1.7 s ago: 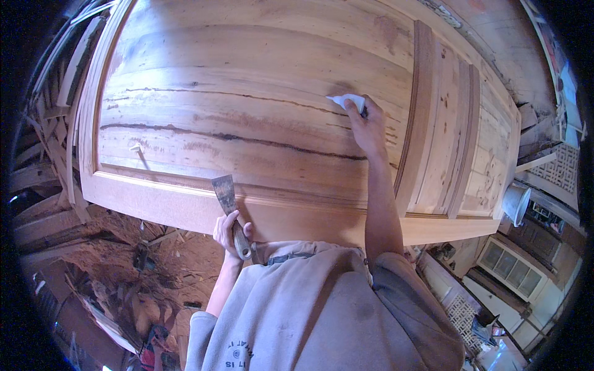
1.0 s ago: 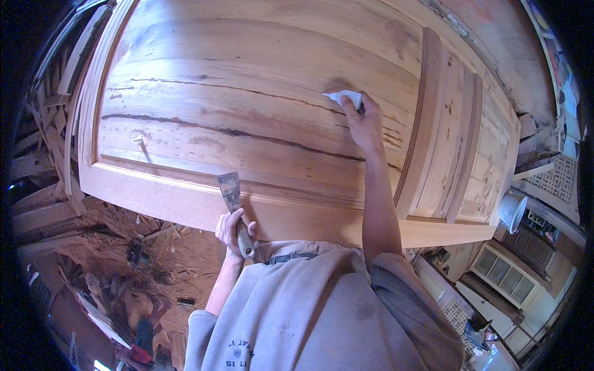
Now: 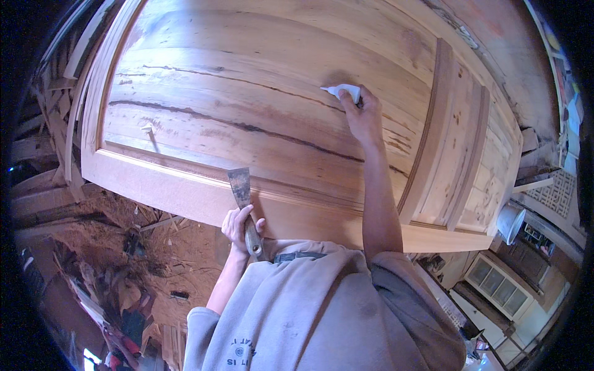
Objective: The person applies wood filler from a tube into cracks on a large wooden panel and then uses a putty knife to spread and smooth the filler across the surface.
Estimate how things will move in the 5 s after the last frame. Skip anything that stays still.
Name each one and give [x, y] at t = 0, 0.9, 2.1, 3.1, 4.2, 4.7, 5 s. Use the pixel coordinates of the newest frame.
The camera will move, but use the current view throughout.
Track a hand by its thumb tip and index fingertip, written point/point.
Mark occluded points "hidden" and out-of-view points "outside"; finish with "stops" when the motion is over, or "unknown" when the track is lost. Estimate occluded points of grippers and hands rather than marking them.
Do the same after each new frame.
small white squeeze bottle with nozzle: [345, 92] [333, 86] [313, 76] [290, 67] [275, 60] [291, 65] [310, 71]
right hand: [342, 91]/[344, 91] [328, 85]/[334, 87] [307, 75]/[316, 78] [283, 67]/[296, 70] [266, 62]/[275, 60] [283, 65]/[291, 64] [303, 71]/[310, 70]

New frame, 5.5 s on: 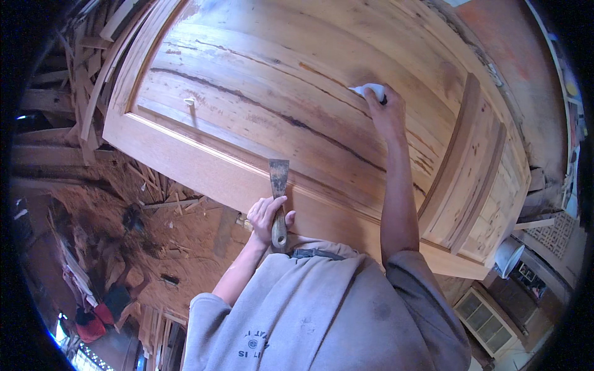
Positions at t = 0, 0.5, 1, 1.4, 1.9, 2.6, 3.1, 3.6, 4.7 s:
small white squeeze bottle with nozzle: [371, 91] [407, 144] [372, 131] [370, 144] [366, 138] [360, 130] [347, 121] [332, 112] [310, 98]
putty knife: [278, 204] [263, 199] [156, 158] [166, 142] [164, 143] [165, 143] stops
left hand: [294, 210]/[283, 197] [274, 209]/[265, 195] [170, 158]/[160, 148] [175, 145]/[169, 137] [173, 147]/[167, 138] [172, 149]/[169, 139] [173, 151]/[170, 141] stops
right hand: [369, 90]/[374, 90] [413, 144]/[405, 143] [375, 130]/[369, 131] [368, 143]/[365, 146] [365, 135]/[363, 141] [356, 127]/[356, 136] [344, 118]/[346, 128] [329, 109]/[332, 119] [306, 93]/[312, 103]

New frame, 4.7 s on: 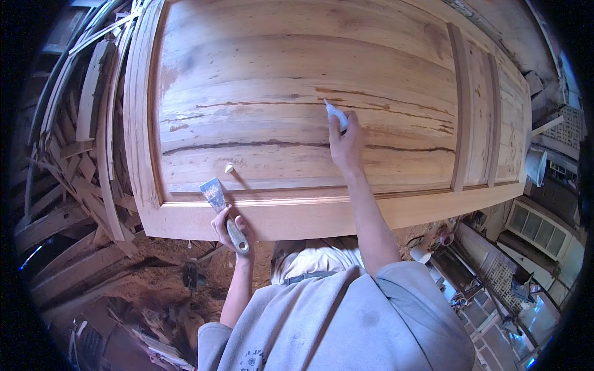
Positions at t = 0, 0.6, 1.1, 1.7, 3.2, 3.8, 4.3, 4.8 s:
small white squeeze bottle with nozzle: [337, 117] [361, 120] [370, 121] [400, 144] [287, 160] [194, 168] [182, 146] [182, 146]
putty knife: [226, 215] [226, 216] [225, 216] [224, 213] [136, 213] [137, 209] stops
left hand: [239, 217]/[227, 210] [239, 217]/[226, 209] [238, 216]/[225, 209] [238, 210]/[225, 206] [145, 208]/[136, 206] [146, 208]/[140, 205] [148, 203]/[142, 200] [147, 201]/[140, 199]
right hand: [332, 115]/[339, 120] [357, 118]/[362, 124] [367, 119]/[371, 125] [400, 144]/[396, 138] [287, 161]/[286, 159] [189, 171]/[197, 169] [177, 147]/[186, 149] [176, 146]/[186, 149]

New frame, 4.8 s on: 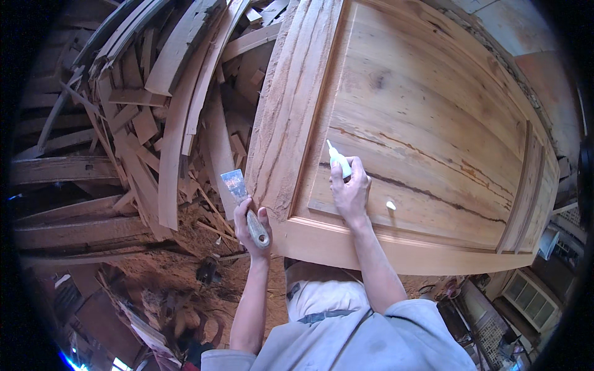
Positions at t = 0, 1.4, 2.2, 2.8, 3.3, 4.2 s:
small white squeeze bottle with nozzle: [340, 162] [349, 166] [358, 168] [367, 171] [377, 173] [385, 174]
right hand: [336, 161]/[340, 166] [344, 164]/[349, 169] [355, 165]/[359, 171] [363, 167]/[369, 172] [373, 169]/[378, 175] [381, 170]/[386, 177]

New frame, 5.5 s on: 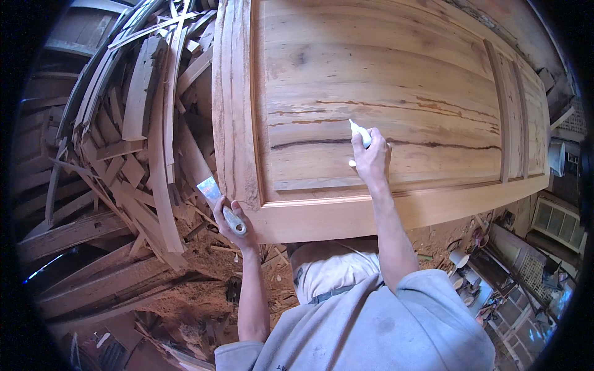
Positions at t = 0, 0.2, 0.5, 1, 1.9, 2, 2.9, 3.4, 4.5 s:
small white squeeze bottle with nozzle: [361, 135] [368, 135] [374, 136] [383, 136] [393, 137] [395, 138] [406, 134] [417, 135] [469, 174]
putty knife: [222, 206] [223, 206] [222, 205] [221, 205] [220, 205] [221, 206] [219, 205] [218, 203] [208, 213]
left hand: [234, 201]/[224, 198] [234, 201]/[225, 198] [233, 201]/[224, 198] [232, 201]/[223, 198] [230, 201]/[222, 198] [230, 201]/[223, 199] [228, 201]/[221, 198] [229, 201]/[220, 198] [217, 208]/[207, 207]
right hand: [356, 133]/[363, 139] [362, 132]/[368, 138] [369, 133]/[376, 139] [379, 133]/[384, 139] [388, 133]/[393, 139] [389, 134]/[395, 139] [402, 131]/[406, 139] [413, 131]/[416, 138] [472, 174]/[467, 174]

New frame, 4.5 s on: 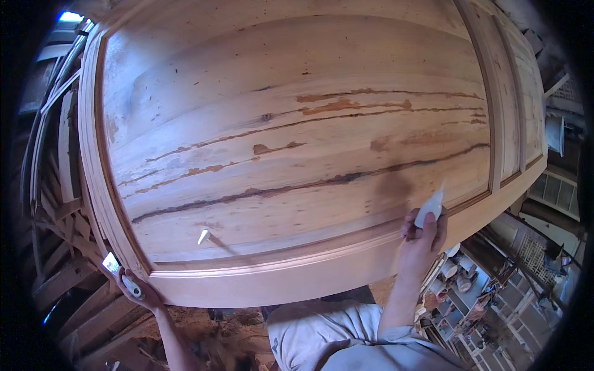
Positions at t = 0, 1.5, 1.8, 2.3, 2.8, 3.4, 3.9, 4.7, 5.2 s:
small white squeeze bottle with nozzle: [430, 209] [336, 171] [344, 171] [352, 171] [369, 168] [374, 168] [379, 166] [384, 165] [397, 165]
right hand: [432, 212]/[427, 206] [331, 176]/[339, 171] [339, 176]/[348, 172] [347, 172]/[355, 170] [364, 170]/[372, 167] [369, 169]/[375, 166] [376, 168]/[381, 167] [381, 166]/[386, 166] [395, 166]/[397, 165]

